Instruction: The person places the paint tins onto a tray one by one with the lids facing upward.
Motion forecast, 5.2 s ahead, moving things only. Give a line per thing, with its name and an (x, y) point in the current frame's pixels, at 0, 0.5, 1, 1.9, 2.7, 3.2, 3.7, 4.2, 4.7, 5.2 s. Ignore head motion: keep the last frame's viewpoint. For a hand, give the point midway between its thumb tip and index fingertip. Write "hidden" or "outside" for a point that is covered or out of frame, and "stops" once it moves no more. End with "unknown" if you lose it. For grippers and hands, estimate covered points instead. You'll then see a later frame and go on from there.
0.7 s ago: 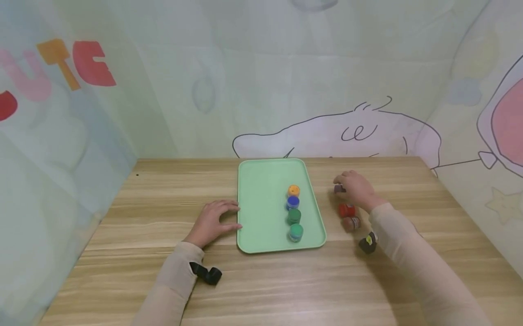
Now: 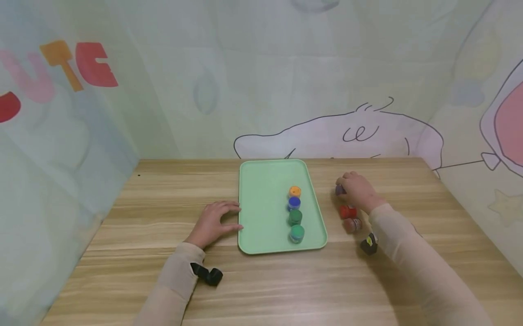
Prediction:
purple paint tin: (341, 190) (341, 189) (341, 187) (327, 189) (315, 195) (311, 199) stops
right hand: (327, 190) (329, 190) (329, 188) (314, 189) (303, 196) stops

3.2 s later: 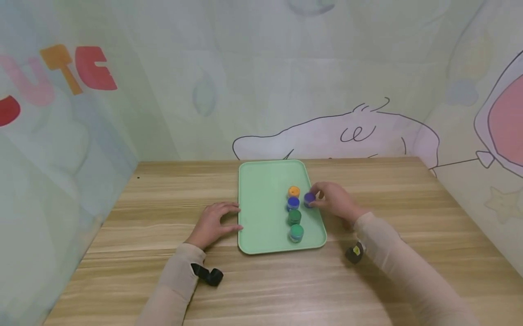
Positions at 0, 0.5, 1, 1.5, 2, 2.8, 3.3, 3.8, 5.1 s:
right hand: (299, 199) (298, 201) (299, 201) (299, 200) (301, 198) (309, 195) (314, 195) (318, 196) (332, 204)

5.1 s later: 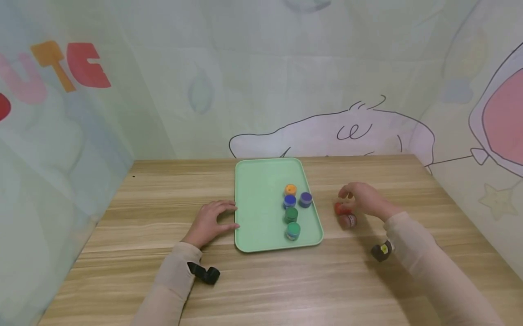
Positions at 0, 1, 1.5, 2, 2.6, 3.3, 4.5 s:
red paint tin: (342, 208) (340, 209) (341, 209) (341, 207) (340, 203) (337, 199) (319, 206)
right hand: (328, 202) (328, 210) (328, 210) (330, 207) (330, 203) (326, 200) (308, 207)

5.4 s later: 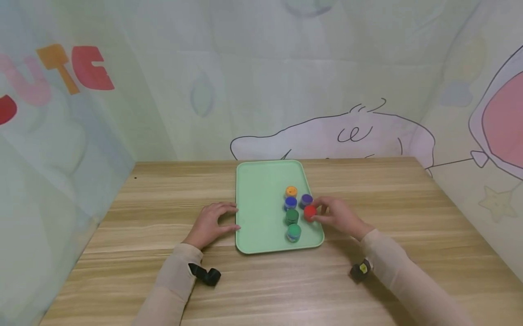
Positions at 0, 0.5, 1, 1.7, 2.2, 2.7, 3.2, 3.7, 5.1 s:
right hand: (300, 213) (301, 213) (302, 212) (309, 207) (315, 207) (319, 207) (324, 208) (329, 211) (333, 220)

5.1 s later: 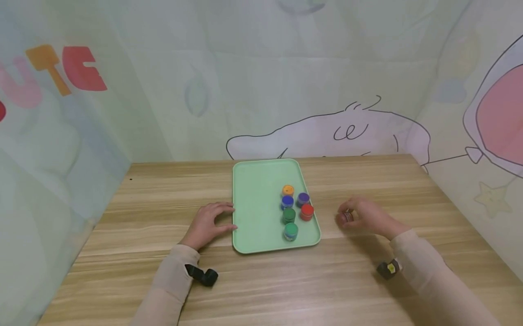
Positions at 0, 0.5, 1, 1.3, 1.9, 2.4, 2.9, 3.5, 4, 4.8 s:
brown paint tin: (343, 218) (344, 217) (341, 214) (339, 213) (335, 215) (327, 217) (321, 220) (312, 224) stops
right hand: (330, 219) (329, 219) (329, 216) (328, 214) (322, 215) (316, 216) (310, 219) (301, 225) stops

